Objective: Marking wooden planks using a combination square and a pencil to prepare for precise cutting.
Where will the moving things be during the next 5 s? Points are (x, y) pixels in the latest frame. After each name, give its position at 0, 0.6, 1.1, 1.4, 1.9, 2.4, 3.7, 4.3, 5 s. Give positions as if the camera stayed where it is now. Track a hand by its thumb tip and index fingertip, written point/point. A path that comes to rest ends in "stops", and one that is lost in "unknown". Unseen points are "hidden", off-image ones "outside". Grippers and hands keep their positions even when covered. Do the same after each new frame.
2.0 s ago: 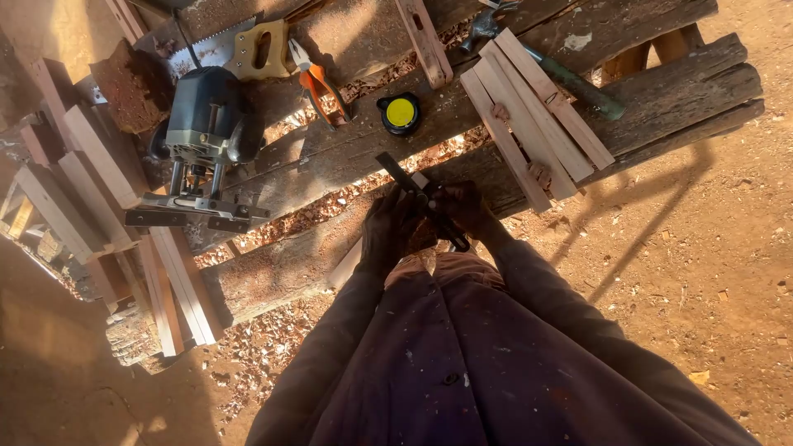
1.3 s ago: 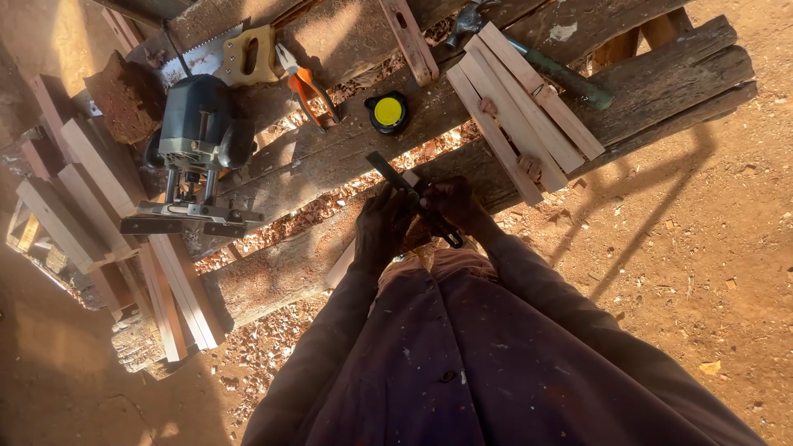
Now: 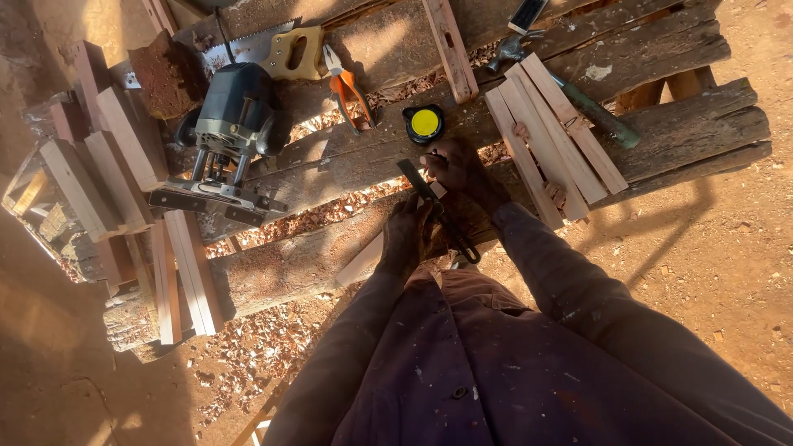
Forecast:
black sliding bevel square: (436, 208) (439, 210) (514, 222) (525, 223) (501, 225) (454, 226) (431, 197) (430, 196) (423, 188)
short pale wooden plank: (392, 234) (391, 234) (399, 233) (412, 237) (406, 230) (392, 223) stops
red pencil: (437, 157) hidden hidden hidden hidden hidden (475, 221) (474, 218) (478, 205)
left hand: (436, 218)/(433, 203) (437, 217)/(434, 203) (412, 240)/(394, 220) (415, 246)/(408, 228) (407, 233)/(415, 216) (442, 236)/(445, 238) (421, 207)/(429, 197) stops
right hand: (421, 157)/(430, 172) (454, 194)/(453, 202) (518, 234)/(519, 227) (529, 228)/(527, 220) (504, 232)/(505, 230) (477, 233)/(481, 211) (453, 222)/(451, 228) (450, 220)/(448, 224) (485, 179)/(468, 191)

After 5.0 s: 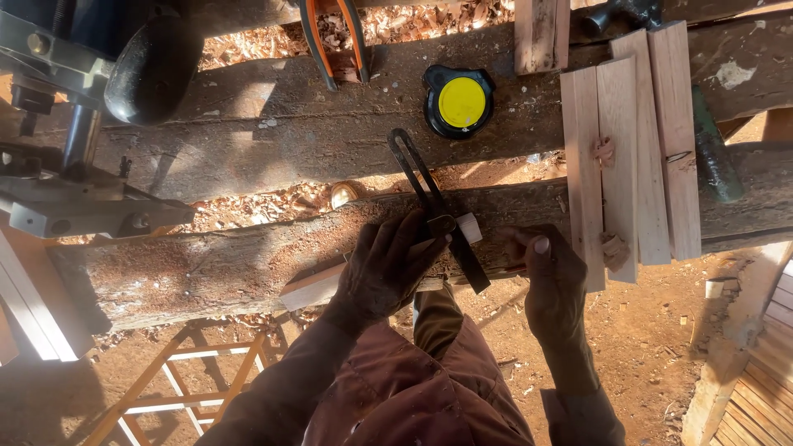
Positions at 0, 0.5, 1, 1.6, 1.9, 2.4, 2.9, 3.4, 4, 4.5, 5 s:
black sliding bevel square: (441, 223) (444, 224) (443, 224) (533, 315) (520, 297) (518, 284) (517, 272) (429, 281) (413, 247) (409, 246) (420, 259)
short pale wooden plank: (379, 263) (381, 264) (380, 263) (384, 274) (384, 274) (392, 294) (352, 267) (351, 286) (347, 277) (345, 269) (344, 270)
red pencil: (518, 265) (501, 255) (562, 295) hidden hidden hidden hidden hidden hidden hidden (487, 294)
left hand: (430, 250)/(449, 233) (426, 251)/(447, 235) (437, 267)/(448, 247) (514, 344)/(524, 316) (477, 341)/(504, 340) (364, 278)/(379, 308) (375, 260)/(384, 225) (415, 287)/(399, 244) (406, 279)/(421, 257) (399, 275)/(415, 247) (404, 279)/(422, 248)
right hand: (542, 235)/(501, 231) (478, 244)/(475, 234) (539, 292)/(537, 285) (558, 336)/(550, 293) (482, 313)/(489, 297) unknown

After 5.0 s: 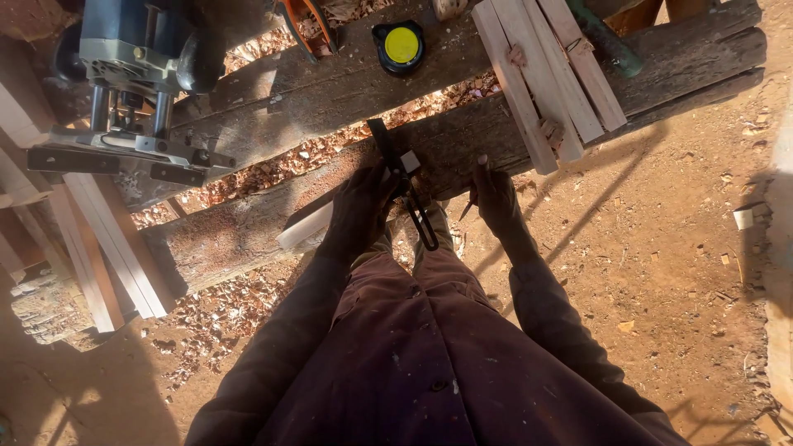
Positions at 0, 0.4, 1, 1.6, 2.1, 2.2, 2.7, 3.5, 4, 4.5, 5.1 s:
black sliding bevel square: (404, 183) (404, 184) (404, 183) (403, 184) (466, 182) (484, 180) (459, 189) (386, 158) (389, 148) stops
short pale wooden plank: (348, 201) (351, 202) (348, 202) (350, 200) (350, 198) (353, 202) (353, 186) (343, 174) (343, 169) stops
red pencil: (467, 207) (439, 155) (424, 173) (443, 200) hidden hidden hidden hidden (437, 177) (433, 170) (433, 171)
left hand: (397, 204)/(402, 172) (392, 206)/(401, 174) (388, 212)/(401, 174) (390, 206)/(400, 177) (365, 208)/(353, 175) (363, 210)/(358, 177) (353, 190)/(356, 167) (376, 167)/(370, 158) (383, 157)/(382, 143) stops
right hand: (474, 157)/(468, 199) (427, 147)/(434, 163) (407, 172)/(406, 170) (439, 183)/(443, 186) (461, 194)/(461, 193) (476, 193)/(477, 192) (466, 205)/(467, 207) (407, 190)/(407, 193) (412, 177)/(414, 192) (412, 166)/(413, 190) (412, 166)/(412, 188)

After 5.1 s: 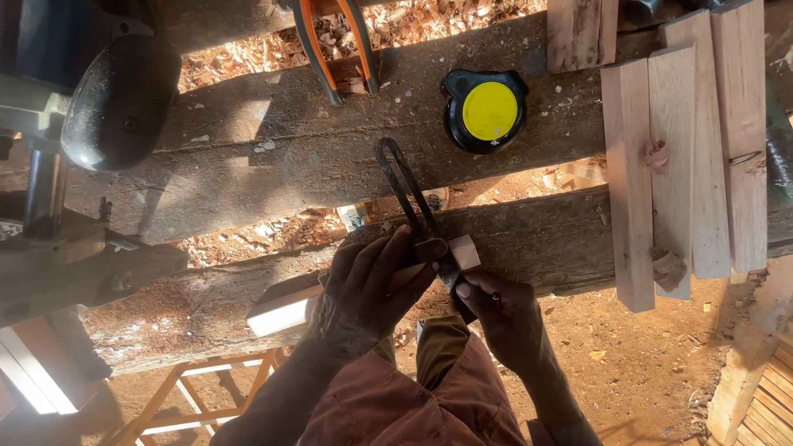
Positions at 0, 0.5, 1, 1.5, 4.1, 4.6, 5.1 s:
black sliding bevel square: (432, 247) (431, 246) (431, 247) (430, 246) hidden (521, 280) (579, 297)
short pale wooden plank: (364, 286) (364, 287) (358, 293) (356, 298) outside stops
short pale wooden plank: (37, 368) (37, 368) (37, 368) (37, 368) outside outside (292, 371)
red pencil: (491, 295) (492, 295) (499, 308) (489, 302) hidden hidden hidden
left hand: (426, 264)/(433, 258) (426, 263)/(432, 260) (420, 268)/(428, 264) (415, 271)/(431, 262) (76, 323)/(34, 323) (66, 300)/(53, 304) (302, 347)/(289, 335)
right hand: (462, 284)/(454, 307) (461, 285)/(448, 298) (535, 282)/(491, 280) (469, 304)/(470, 284) unknown

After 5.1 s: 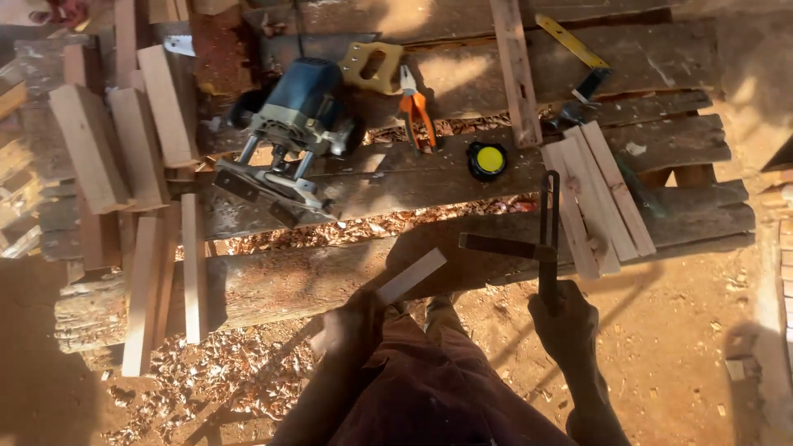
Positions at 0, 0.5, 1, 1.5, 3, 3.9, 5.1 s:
black sliding bevel square: (545, 253) (535, 272) (472, 258) stops
short pale wooden plank: (379, 299) (448, 261) (488, 253) (470, 257) stops
left hand: (373, 310)/(366, 301) (433, 274)/(430, 264) (452, 298)/(443, 294) (468, 289)/(453, 254) (473, 266)/(479, 251) stops
right hand: (538, 302)/(547, 301) (539, 310)/(546, 307) (517, 277)/(511, 276) (468, 269)/(470, 270) stops

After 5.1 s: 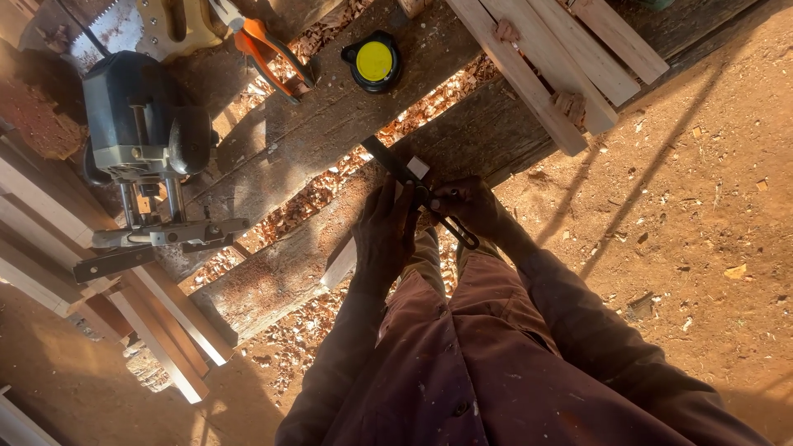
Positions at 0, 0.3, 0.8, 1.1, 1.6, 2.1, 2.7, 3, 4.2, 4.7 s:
black sliding bevel square: (421, 195) (420, 194) (417, 191) (417, 192) (419, 190) (415, 192) (523, 167) (509, 166) (408, 170) (407, 174)
short pale wooden plank: (374, 223) (371, 226) (370, 226) (370, 228) (372, 227) (367, 227) (378, 228) (382, 223) (363, 210) (362, 209)
red pencil: hidden hidden (431, 148) (397, 134) (427, 172) (476, 198) hidden hidden hidden hidden
left hand: (418, 211)/(415, 186) (416, 209)/(419, 188) (415, 213)/(412, 184) (416, 215)/(411, 184) (415, 218)/(411, 186) (413, 213)/(409, 186) (403, 223)/(382, 193) (399, 218)/(393, 197) (407, 200)/(392, 164) (390, 190)/(399, 175)
right hand: (426, 205)/(430, 205) (441, 195)/(447, 195) (421, 161)/(446, 167) (385, 146)/(389, 154) (406, 176)/(406, 168) (475, 174)/(478, 191) (518, 191)/(522, 184) (509, 190)/(512, 188) (440, 195)/(444, 195) (443, 198)/(446, 196)

